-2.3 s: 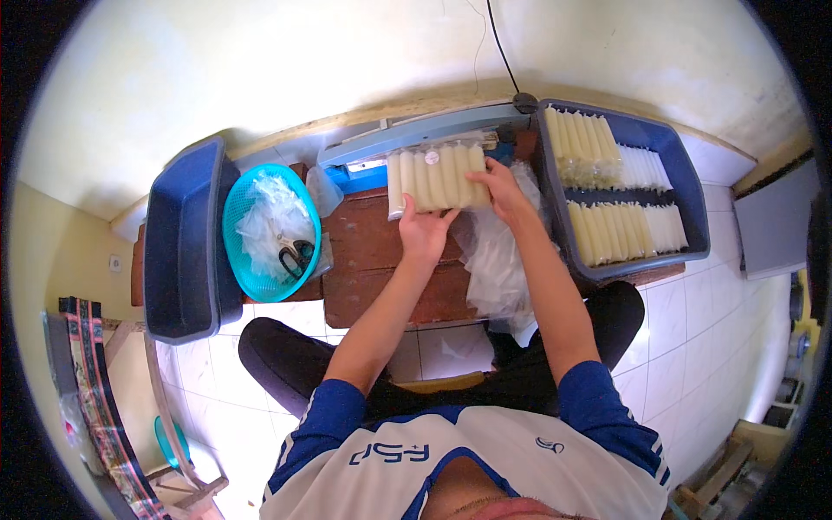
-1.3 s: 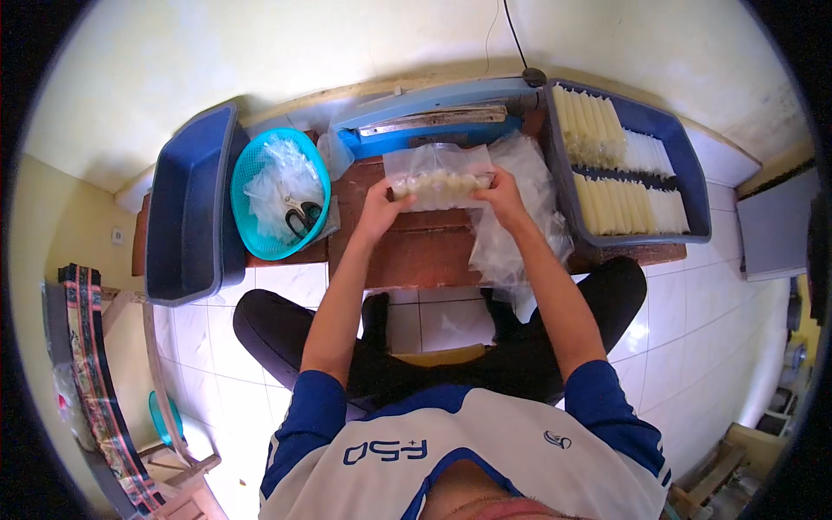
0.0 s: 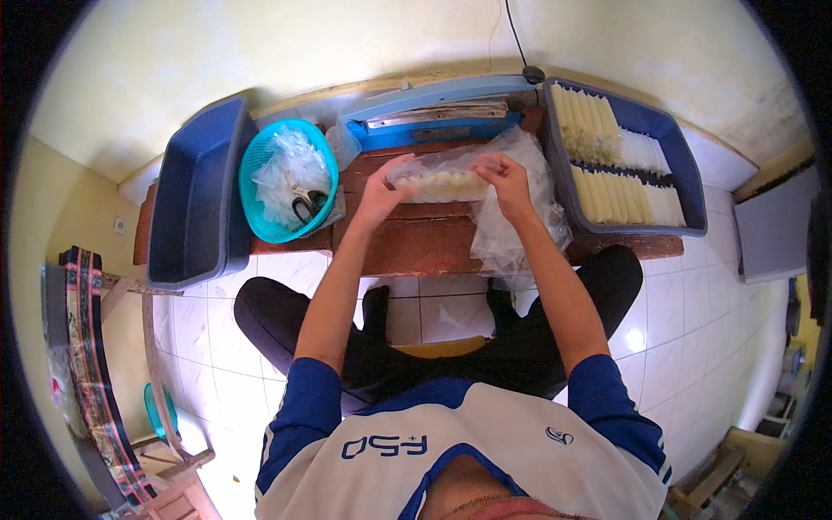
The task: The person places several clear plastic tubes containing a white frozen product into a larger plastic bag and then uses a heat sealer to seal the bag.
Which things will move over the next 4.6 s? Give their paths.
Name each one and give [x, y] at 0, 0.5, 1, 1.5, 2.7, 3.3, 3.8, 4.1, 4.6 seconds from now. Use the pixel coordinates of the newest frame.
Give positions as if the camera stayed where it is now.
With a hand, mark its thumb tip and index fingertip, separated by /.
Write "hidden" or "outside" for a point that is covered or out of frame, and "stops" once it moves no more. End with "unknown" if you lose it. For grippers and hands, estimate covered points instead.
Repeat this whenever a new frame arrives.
clear bag packed with pale ice tubes: [442, 183] [435, 181] [419, 186] [376, 192] [213, 157] [230, 157] [240, 161] stops
left hand: [415, 184]/[414, 162] [419, 185]/[417, 178] [382, 170]/[393, 170] [337, 197]/[345, 180] [198, 175]/[199, 176] [225, 175]/[228, 176] [233, 185]/[215, 178] [236, 185]/[228, 170] [237, 187]/[231, 174]
right hand: [477, 169]/[476, 159] [459, 201]/[462, 172] [453, 177]/[448, 169] [414, 171]/[403, 160] [232, 129]/[227, 113] [233, 127]/[225, 121] [245, 127]/[246, 129] [252, 130]/[254, 132] [256, 133]/[255, 134]

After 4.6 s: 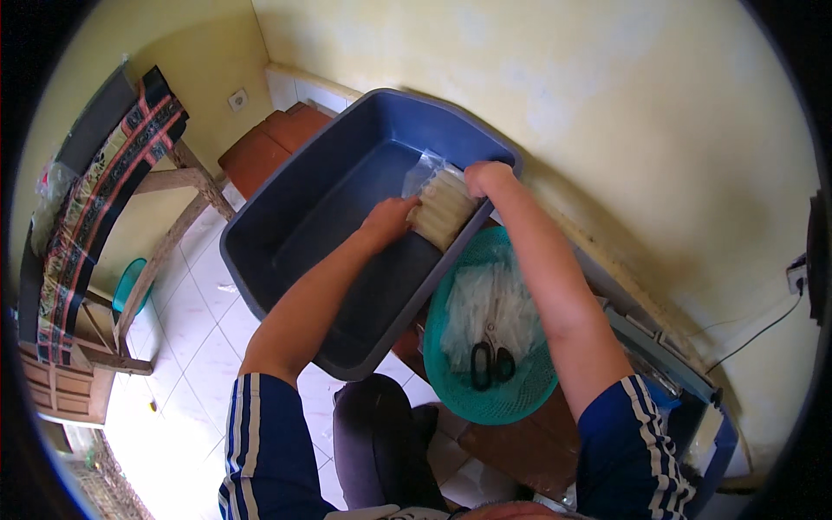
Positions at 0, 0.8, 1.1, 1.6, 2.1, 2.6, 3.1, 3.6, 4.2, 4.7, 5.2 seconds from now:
clear plastic bag with round sticker: hidden hidden hidden hidden hidden hidden [635, 436] [636, 436] [617, 461] [581, 465] [617, 432]
left hand: [414, 225]/[419, 204] [444, 265]/[435, 250] [446, 273]/[438, 248] [560, 393]/[562, 366] [625, 462]/[633, 446] [649, 477]/[657, 464] [603, 471]/[615, 460] [626, 453]/[630, 447] [641, 441]/[637, 444] [634, 448]/[628, 432] [584, 413]/[577, 400]
right hand: [481, 189]/[475, 185] [510, 217]/[505, 206] [524, 249]/[518, 237] [582, 375]/[589, 364] [642, 455]/[648, 447] [665, 466]/[672, 460] [631, 474]/[638, 468] [630, 477]/[640, 473] [651, 476]/[682, 465] [614, 470]/[624, 454] [634, 448]/[635, 444]

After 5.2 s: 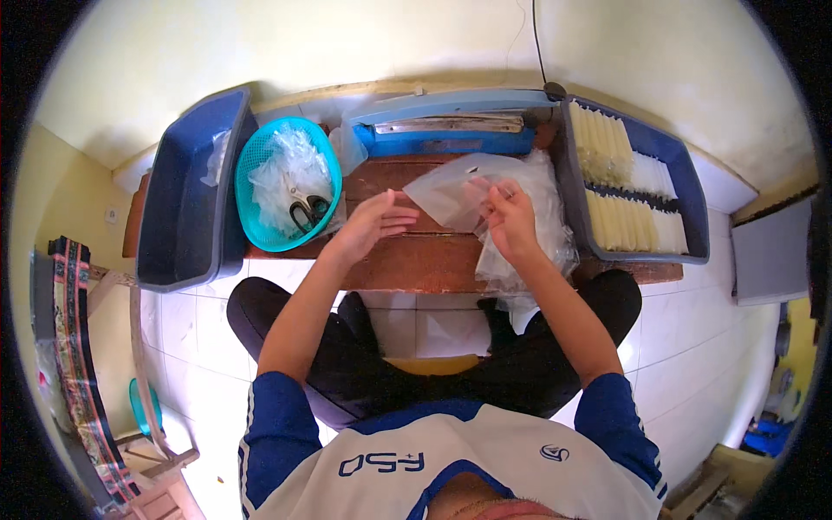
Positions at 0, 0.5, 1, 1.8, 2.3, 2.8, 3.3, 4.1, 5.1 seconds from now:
clear plastic bag with round sticker: [465, 190] [432, 213] [425, 213] [424, 209] [427, 203] [428, 201] [427, 198] [425, 206] [438, 200]
left hand: [393, 191]/[401, 191] [390, 210]/[384, 181] [379, 208]/[388, 182] [425, 248]/[424, 228] [428, 237]/[426, 228] [431, 230]/[428, 226] [432, 223]/[430, 218] [428, 225]/[429, 217] [438, 243]/[447, 228]
right hand: [491, 189]/[489, 185] [464, 234]/[462, 222] [471, 231]/[471, 226] [468, 227]/[471, 209] [480, 220]/[486, 206] [451, 258]/[444, 243] [441, 261]/[436, 244] [439, 265]/[438, 255] [424, 212]/[421, 190]

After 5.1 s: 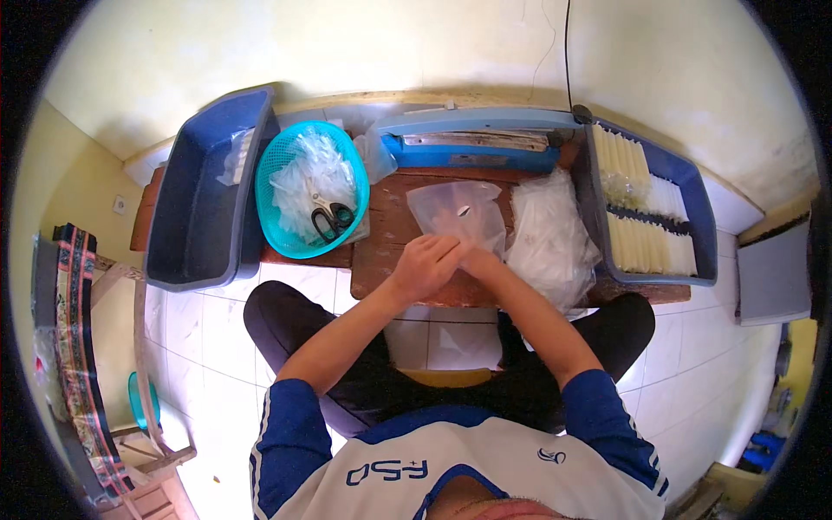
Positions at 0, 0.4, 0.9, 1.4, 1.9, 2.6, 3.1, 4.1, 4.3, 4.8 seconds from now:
pale ice tube: hidden hidden hidden hidden hidden [606, 238] [601, 231] [635, 218] [598, 224] [517, 250]
left hand: [457, 260]/[467, 245] [443, 255]/[450, 232] [448, 254]/[456, 231] [454, 264]/[464, 252] [446, 249]/[453, 235] [479, 252]/[481, 238] [592, 229]/[595, 216] [550, 239]/[554, 226] [467, 257]/[469, 243] [434, 271]/[436, 256]
right hand: [439, 227]/[437, 205] [447, 222]/[452, 193] [454, 217]/[459, 194] [452, 218]/[478, 188] [444, 230]/[449, 195] [504, 263]/[510, 262] [606, 223]/[611, 220] [629, 211]/[640, 198] [599, 218]/[609, 201] [527, 249]/[531, 235]

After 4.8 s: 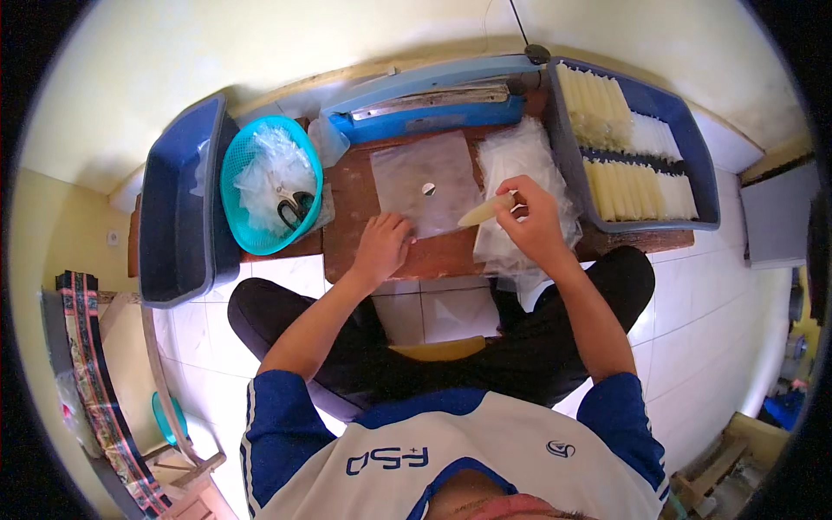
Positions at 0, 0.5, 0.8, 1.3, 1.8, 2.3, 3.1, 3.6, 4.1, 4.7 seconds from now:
pale ice tube: [485, 211] [475, 224] [437, 236] [408, 215] [387, 192] [387, 180] stops
pale ice tube: hidden hidden hidden hidden hidden hidden [592, 190] [592, 190] [594, 181] [538, 185]
left hand: [413, 242]/[413, 226] [409, 226]/[406, 223] [409, 219]/[404, 216] [411, 221]/[407, 217] [411, 223]/[408, 217] [415, 225]/[412, 219] [446, 218]/[440, 209] [576, 177]/[577, 169] [581, 178]/[581, 171] [511, 194]/[511, 174]
right hand: [500, 209]/[502, 193] [494, 226]/[496, 213] [453, 258]/[457, 247] [427, 242]/[429, 228] [413, 218]/[407, 201] [409, 206]/[400, 179] [484, 255]/[492, 250] [591, 169]/[602, 166] [590, 172]/[602, 166] [532, 185]/[544, 165]

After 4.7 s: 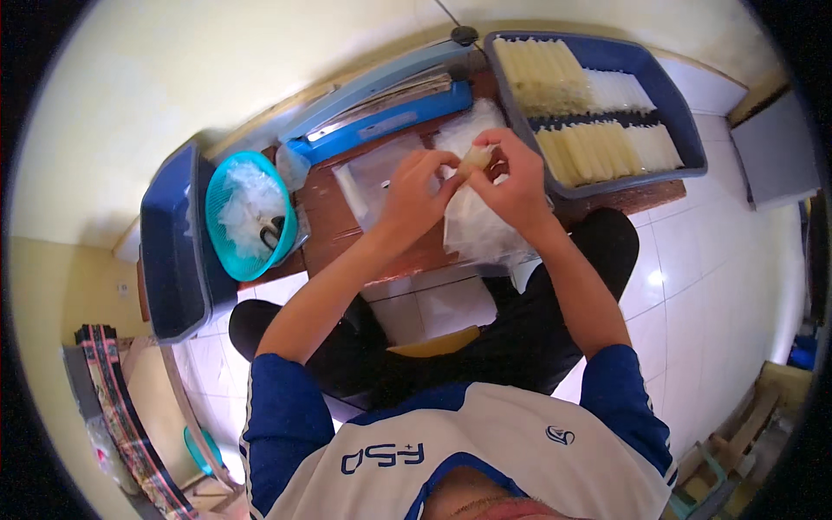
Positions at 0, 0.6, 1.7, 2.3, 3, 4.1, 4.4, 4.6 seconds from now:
pale ice tube: [468, 168] [411, 240] [370, 193] [360, 187] [362, 181] [359, 187] stops
pale ice tube: hidden hidden hidden hidden hidden [551, 155] [551, 155] [574, 163]
left hand: [457, 181]/[452, 161] [384, 230]/[377, 211] [382, 214]/[375, 211] [386, 217]/[381, 213] [385, 216]/[381, 214] [497, 177]/[496, 164] [556, 159]/[559, 144] [559, 159]/[568, 148]
right hand: [472, 168]/[479, 145] [435, 252]/[441, 237] [393, 224]/[389, 213] [384, 207]/[375, 185] [383, 202]/[370, 180] [507, 188]/[519, 187] [573, 167]/[586, 163] [577, 175]/[587, 167]

